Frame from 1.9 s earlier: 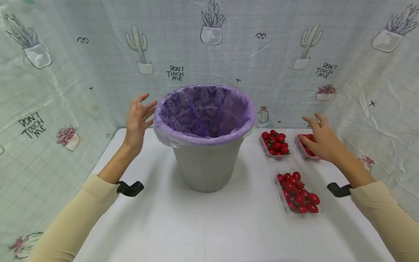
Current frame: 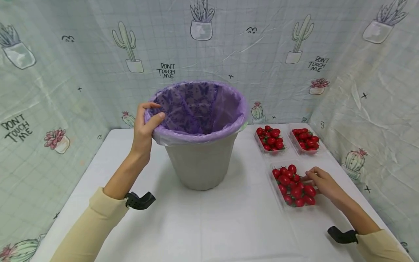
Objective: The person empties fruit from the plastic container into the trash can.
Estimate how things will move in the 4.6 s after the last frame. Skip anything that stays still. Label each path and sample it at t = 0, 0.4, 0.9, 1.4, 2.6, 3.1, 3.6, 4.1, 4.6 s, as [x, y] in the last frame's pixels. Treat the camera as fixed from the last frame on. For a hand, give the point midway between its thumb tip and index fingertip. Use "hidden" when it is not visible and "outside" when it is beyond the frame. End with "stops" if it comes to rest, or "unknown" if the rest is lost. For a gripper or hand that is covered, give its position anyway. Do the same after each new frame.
large clear plastic container: [295, 186] [293, 183] [292, 183] [294, 179] [299, 133] [295, 111] [282, 92] [268, 80] [252, 71]
pile of red cherry tomatoes: [293, 186] [290, 183] [289, 182] [291, 178] [294, 130] [290, 109] [278, 91] [262, 81] [247, 74]
right hand: [306, 175] [303, 171] [300, 165] [302, 160] [306, 107] [303, 90] [289, 70] [272, 56] [256, 48]

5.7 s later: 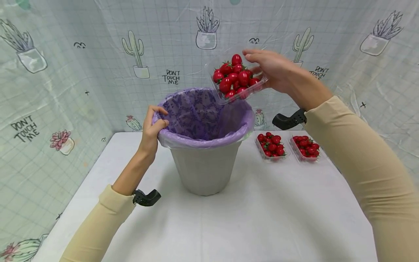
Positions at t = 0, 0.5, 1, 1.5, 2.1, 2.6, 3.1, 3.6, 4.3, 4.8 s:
large clear plastic container: [237, 76] [232, 76] [230, 75] [229, 75] [228, 72] [227, 72] [227, 71] [225, 72] stops
right hand: [243, 51] [237, 49] [235, 48] [234, 47] [233, 45] [232, 46] [233, 44] [232, 46] [234, 45] [231, 43]

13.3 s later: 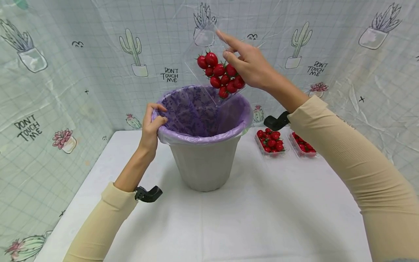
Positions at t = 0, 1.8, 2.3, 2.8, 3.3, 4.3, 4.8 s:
large clear plastic container: [215, 65] [215, 68] [213, 67] [212, 67] [247, 51] [296, 82] [312, 110]
pile of red cherry tomatoes: [221, 74] [221, 96] [218, 96] [213, 108] hidden hidden hidden
right hand: [219, 40] [219, 42] [217, 41] [216, 41] [253, 24] [319, 52] [328, 79]

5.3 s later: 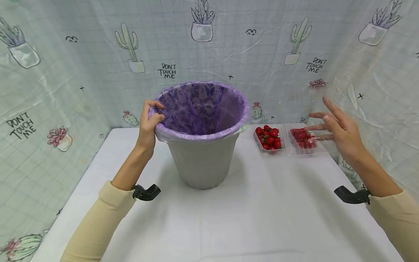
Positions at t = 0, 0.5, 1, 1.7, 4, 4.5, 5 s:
large clear plastic container: [308, 132] [296, 155] [296, 175] [294, 193] stops
right hand: [322, 107] [310, 138] [301, 158] [301, 178] unknown

